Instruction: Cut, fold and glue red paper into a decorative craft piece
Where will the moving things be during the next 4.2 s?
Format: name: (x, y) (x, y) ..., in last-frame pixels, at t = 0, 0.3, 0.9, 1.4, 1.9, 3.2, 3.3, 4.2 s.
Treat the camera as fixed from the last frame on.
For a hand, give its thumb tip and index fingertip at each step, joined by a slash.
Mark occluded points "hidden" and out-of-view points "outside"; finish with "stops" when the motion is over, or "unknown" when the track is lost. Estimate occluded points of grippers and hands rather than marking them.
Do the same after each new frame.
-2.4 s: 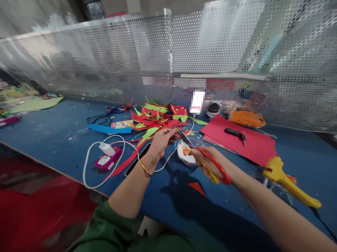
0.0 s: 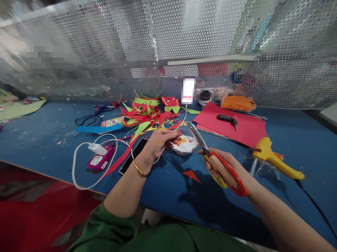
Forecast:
red and yellow handled scissors: (209, 153) (206, 157) (215, 152) (216, 151) (222, 151) (223, 148) (227, 148) (223, 155)
orange paper triangle: (191, 175) (191, 175) (191, 175) (191, 175) (193, 174) (203, 153) (206, 154) (197, 156)
left hand: (179, 133)/(181, 135) (181, 135)/(181, 138) (183, 137)/(182, 139) (186, 138)/(184, 139) (193, 177)/(194, 170) (207, 154)/(202, 150) (213, 156)/(208, 152) (202, 163)/(200, 163)
right hand: (206, 155)/(198, 155) (201, 163)/(197, 162) (205, 157)/(204, 151) (207, 155)/(205, 150) (213, 153)/(208, 154) (208, 156)/(209, 146) (211, 156)/(210, 143) (206, 162)/(206, 151)

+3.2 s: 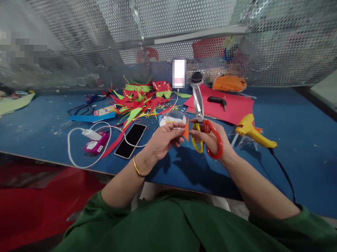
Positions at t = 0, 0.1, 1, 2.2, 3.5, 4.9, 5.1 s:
red and yellow handled scissors: (202, 123) (205, 122) (201, 129) (200, 152) (201, 154) (211, 140) (211, 140)
orange paper triangle: (186, 131) (188, 131) (180, 134) (172, 132) (173, 134) (168, 136) (159, 120)
left hand: (187, 130)/(185, 128) (192, 131)/(189, 129) (183, 138)/(182, 139) (173, 136)/(175, 138) (175, 137)/(176, 140) (169, 135)/(171, 140) (161, 120)/(163, 123)
right hand: (187, 131)/(191, 123) (189, 130)/(192, 120) (185, 137)/(187, 127) (193, 160)/(191, 151) (193, 160)/(192, 154) (202, 146)/(201, 139) (202, 144)/(200, 138)

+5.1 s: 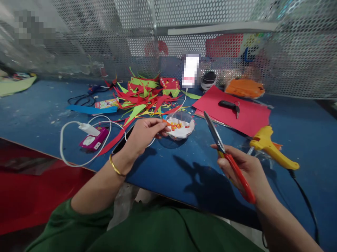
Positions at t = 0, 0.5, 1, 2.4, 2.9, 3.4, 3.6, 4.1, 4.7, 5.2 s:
red and yellow handled scissors: (224, 153) (221, 155) (220, 156) (186, 123) (181, 124) (182, 121) (190, 120) (189, 119) (189, 123) (199, 134)
thin orange paper strip: (181, 120) (181, 120) hidden (157, 100) (156, 103) (158, 104) (163, 108) (175, 122) (178, 124) (175, 120)
left hand: (168, 123)/(169, 127) (159, 104)/(161, 109) (183, 119)/(182, 123) (160, 104)/(159, 104) (160, 107)/(159, 106) (160, 109)/(157, 107) (166, 112)/(162, 108) (178, 125)/(177, 121) (180, 126)/(179, 124) (178, 123)/(177, 127)
right hand: (214, 158)/(210, 148) (210, 161)/(207, 152) (209, 160)/(206, 153) (174, 128)/(179, 128) (169, 126)/(176, 128) (170, 124)/(177, 128) (176, 125)/(181, 125) (176, 124)/(179, 116) (180, 128)/(180, 120) (186, 142)/(188, 136)

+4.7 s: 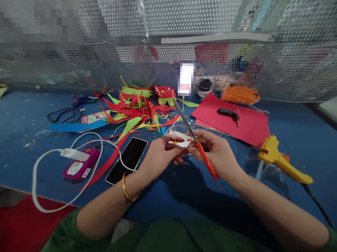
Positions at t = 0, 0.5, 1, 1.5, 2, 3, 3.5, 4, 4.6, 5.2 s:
red and yellow handled scissors: (197, 143) (211, 157) (214, 170) stops
thin orange paper strip: (185, 146) (183, 141) (181, 140) (181, 142) (182, 143) (182, 142) (181, 143) (182, 142) (182, 142) (181, 140)
left hand: (187, 146)/(184, 143) (185, 144)/(183, 148) (184, 143)/(184, 146) (182, 144)/(183, 146) (182, 144)/(182, 146) (183, 144)/(182, 147) (181, 143)/(182, 146) (182, 144)/(183, 147) (183, 142)/(181, 147) (182, 141)/(181, 144)
right hand: (188, 150)/(186, 137) (199, 170)/(197, 157) (204, 181)/(209, 179) (201, 179)/(202, 174) (201, 178)/(200, 174) (203, 175)/(203, 173) (200, 181)/(205, 176) (201, 179)/(207, 181) (201, 177)/(205, 180) (201, 179)/(204, 173)

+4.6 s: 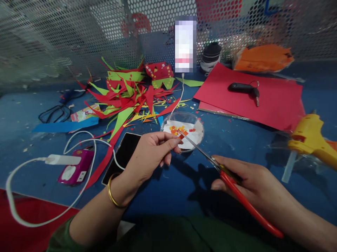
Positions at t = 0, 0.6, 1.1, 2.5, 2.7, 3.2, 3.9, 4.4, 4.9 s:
right hand: (208, 181)/(213, 180) (208, 184)/(211, 172) (206, 185)/(205, 169) (208, 180)/(216, 183) (207, 181)/(218, 184) (211, 187)/(209, 168) (206, 192)/(208, 177) (206, 189)/(217, 186) (207, 186)/(214, 184)

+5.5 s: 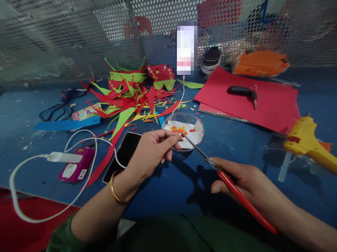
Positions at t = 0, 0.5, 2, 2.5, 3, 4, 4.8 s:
red and yellow handled scissors: (220, 172) (221, 171) (220, 169) (235, 161) (233, 162) (230, 163) (228, 163)
left hand: (181, 135)/(181, 140) (182, 135)/(181, 140) (178, 133)/(179, 138) (159, 117)/(157, 126) (146, 107)/(149, 109) (137, 115)/(141, 117) (141, 113)/(140, 117)
right hand: (206, 183)/(213, 183) (207, 183)/(209, 174) (207, 179)/(211, 176) (221, 170)/(213, 154) (220, 175)/(212, 154) (216, 171)/(210, 152) (215, 174)/(209, 155)

